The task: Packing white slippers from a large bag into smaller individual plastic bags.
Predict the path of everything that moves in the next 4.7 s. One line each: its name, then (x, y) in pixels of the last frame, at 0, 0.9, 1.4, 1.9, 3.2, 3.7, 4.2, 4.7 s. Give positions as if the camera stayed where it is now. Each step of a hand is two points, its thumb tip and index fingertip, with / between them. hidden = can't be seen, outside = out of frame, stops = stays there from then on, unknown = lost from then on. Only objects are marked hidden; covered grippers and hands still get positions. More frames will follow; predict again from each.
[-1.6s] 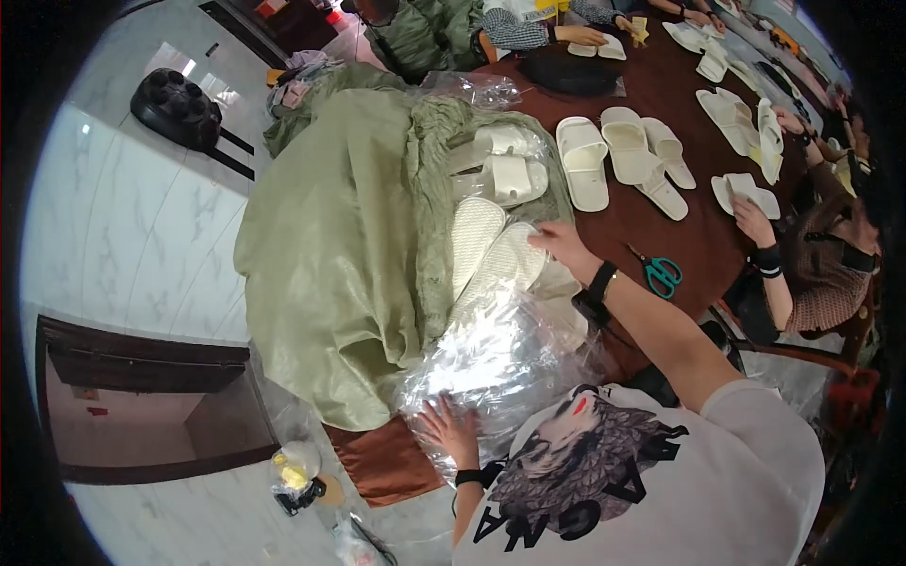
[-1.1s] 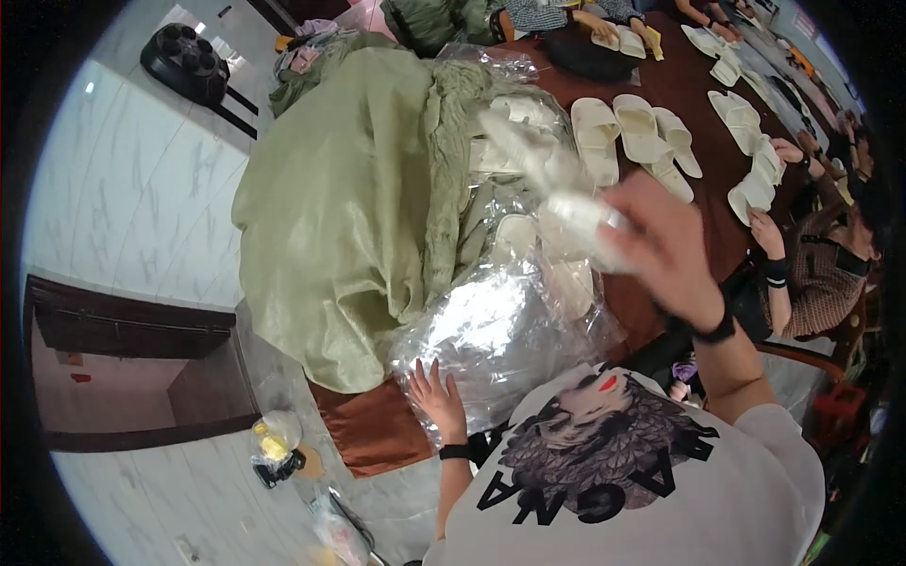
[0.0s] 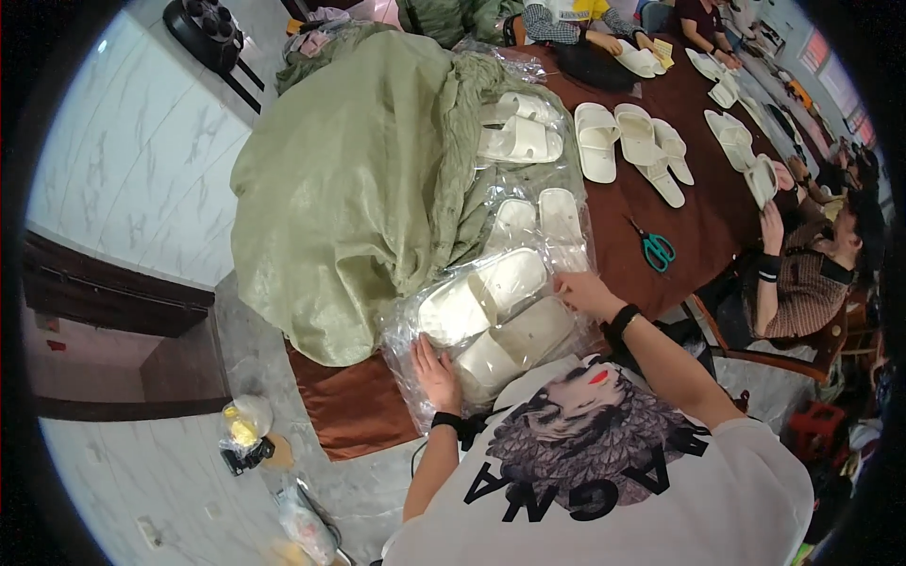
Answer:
pair of white slippers: (498, 321) (509, 313) (524, 306) (546, 276) (535, 285) (516, 320) (534, 302) (535, 306)
teal-handled scissors: (654, 248) (654, 248) (654, 248) (654, 248) (654, 248) (654, 248) (644, 251) (636, 285)
clear plastic bag: (495, 323) (506, 313) (514, 306) (512, 302) (419, 333) (455, 335) stops
left hand: (445, 354)/(423, 336) (448, 351)/(432, 332) (410, 311)/(405, 304) (410, 331)/(422, 322) (412, 369)/(413, 368) (407, 378)/(397, 374) (510, 315)/(523, 301) (515, 314)/(513, 310)
right hand: (561, 291)/(559, 290) (553, 274)/(562, 267) (570, 267)/(574, 261) (612, 241)/(610, 241) (624, 222)/(615, 221) (623, 242)/(624, 238) (650, 264)/(655, 241) (630, 301)/(619, 273)

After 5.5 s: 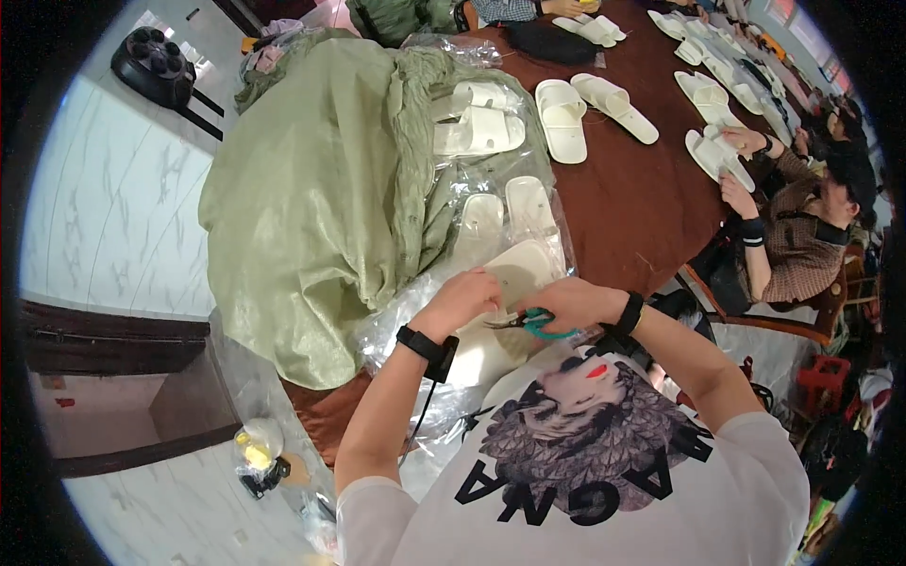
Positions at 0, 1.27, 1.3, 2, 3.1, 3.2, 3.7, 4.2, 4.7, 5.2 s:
pair of white slippers: (505, 300) (509, 312) (509, 312) (509, 312) (516, 303) (525, 284) (509, 300) (619, 201) (668, 123) (668, 123)
teal-handled scissors: (531, 323) (608, 268) stops
left hand: (494, 310)/(494, 307) (265, 347)/(269, 340) (250, 366)/(254, 359) (236, 450)/(236, 447) (444, 336)/(425, 316) (442, 334)/(428, 317) (435, 294)/(447, 304) (471, 320)/(469, 311) (478, 335)/(472, 325) (493, 329)/(483, 310)
right hand: (543, 332)/(524, 312) (614, 267)/(606, 245) (616, 264)/(609, 244) (645, 263)/(647, 250) (549, 333)/(562, 315) (573, 334)/(582, 315) (585, 334)/(576, 329) (655, 207)/(649, 194) (525, 163)/(509, 153) (504, 119)/(498, 119)

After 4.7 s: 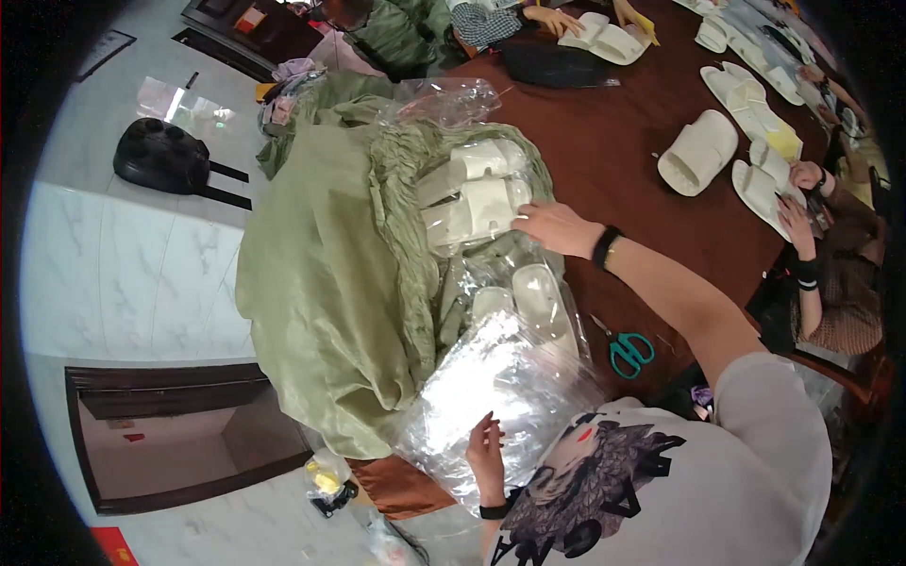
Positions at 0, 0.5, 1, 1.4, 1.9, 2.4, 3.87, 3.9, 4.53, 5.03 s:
pair of white slippers: (474, 198) (488, 186) (621, 306) (575, 347) (564, 338) (566, 359) (554, 379) (554, 380) (538, 385) (561, 378)
clear plastic bag: (474, 200) (488, 188) (619, 318) (586, 346) (571, 332) (568, 360) (543, 403) (544, 402) (505, 406) (489, 406)
left hand: (494, 427)/(490, 415) (507, 422)/(497, 404) (554, 396)/(534, 358) (522, 375)/(520, 361) (513, 370)/(517, 365) (485, 385)/(491, 376) (447, 427)/(443, 409) (442, 427)/(435, 408) (417, 441)/(434, 437) (423, 441)/(430, 439)
right hand: (536, 239)/(517, 229) (505, 194)/(499, 193) (603, 281)/(614, 270) (648, 293)/(640, 290) (616, 276)/(619, 271) (635, 312)/(624, 308) (614, 355)/(610, 358) (615, 356)/(612, 359) (604, 358)/(597, 361) (623, 346)/(610, 344)

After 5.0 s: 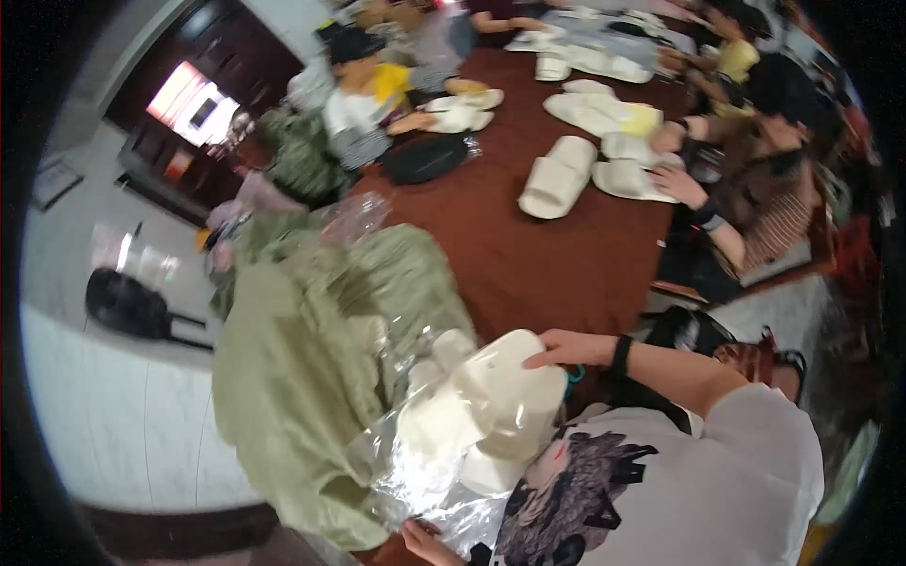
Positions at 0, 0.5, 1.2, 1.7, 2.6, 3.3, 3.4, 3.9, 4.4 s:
pair of white slippers: (481, 410) (481, 416) (486, 392) (510, 358) (494, 360) (500, 311) (492, 350) (478, 408) (482, 406)
teal-handled scissors: (575, 374) (575, 374) (575, 374) (575, 374) (575, 374) (575, 374) (575, 374) (575, 374) (560, 350)
clear plastic bag: (432, 453) (424, 458) (440, 442) (465, 433) (443, 463) (447, 495) stops
left hand: (409, 514)/(416, 511) (396, 491)/(398, 488) (395, 473)/(389, 467) (426, 487)/(431, 479) (411, 517)/(411, 517) (427, 438)/(396, 427) (433, 411)/(403, 401) (436, 457)/(439, 451) (436, 460)/(436, 457)
right hand: (527, 364)/(522, 369) (523, 380)/(516, 381) (542, 348)/(532, 353) (556, 315)/(547, 319) (551, 304)/(539, 304) (550, 273)/(539, 271) (537, 298)/(525, 298) (534, 364)/(540, 352) (574, 349)/(556, 329)

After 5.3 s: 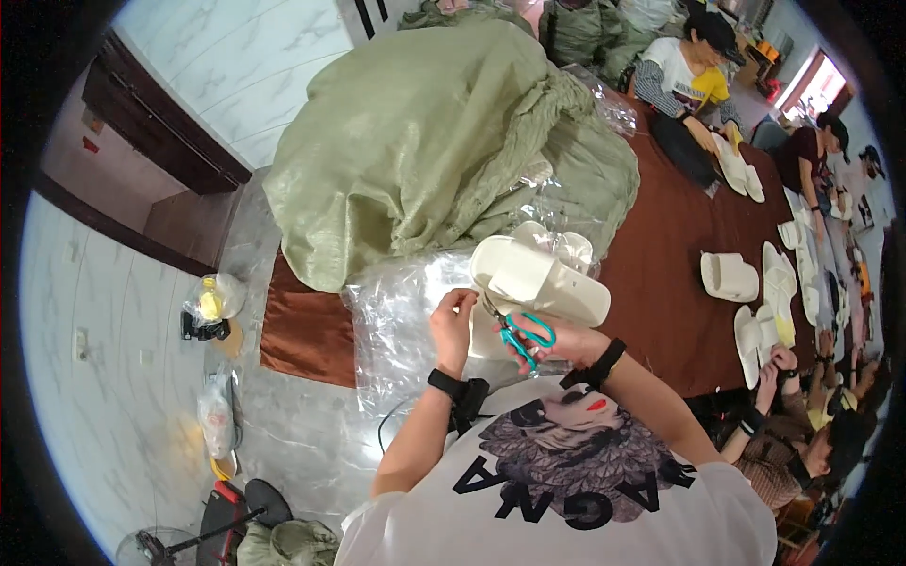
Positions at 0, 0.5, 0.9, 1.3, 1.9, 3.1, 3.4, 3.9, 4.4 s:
pair of white slippers: (535, 294) (528, 309) (528, 309) (528, 309) (528, 309) (599, 314) (600, 305) (593, 308) (618, 318)
teal-handled scissors: (518, 328) (515, 304) (603, 268) (615, 317) stops
left hand: (470, 295)/(472, 294) (469, 299)/(470, 297) (320, 267)/(332, 262) (190, 266)/(196, 260) (236, 276)/(231, 271) (485, 287)/(489, 261) (500, 269)/(502, 245) (506, 259)/(510, 235) (553, 238)/(563, 243)
right hand: (521, 313)/(500, 333) (509, 291)/(495, 306) (604, 267)/(613, 243) (624, 293)/(631, 289) (604, 357)/(610, 355) (606, 380)/(620, 371) (622, 371)/(631, 357) (619, 375)/(621, 358) (601, 370)/(607, 356)

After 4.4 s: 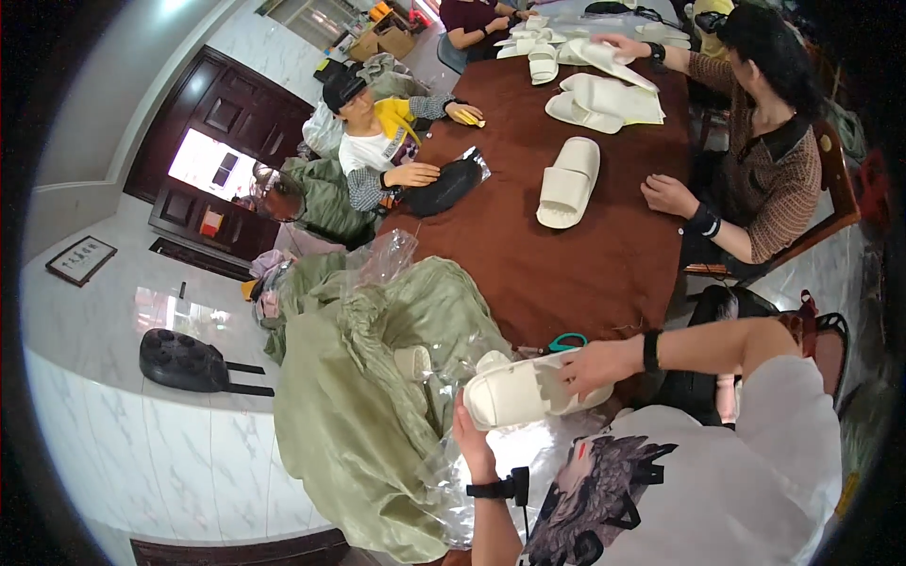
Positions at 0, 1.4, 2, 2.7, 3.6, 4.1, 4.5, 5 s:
pair of white slippers: (535, 389) (425, 176) stops
pair of white slippers in a clear bag: hidden (402, 387) (441, 364) (484, 407) (524, 460) stops
left hand: (456, 408)/(469, 391) (387, 438)/(359, 428) (433, 428)/(441, 426) (462, 464)/(460, 448) (484, 497)/(492, 493) (481, 495)/(485, 491) stops
right hand: (585, 404)/(577, 391) (414, 393)/(418, 385) (472, 345)/(468, 346) (563, 378)/(558, 371) (545, 389)/(544, 388) (560, 388)/(554, 381) (561, 403)/(569, 400) (571, 413)/(569, 407)

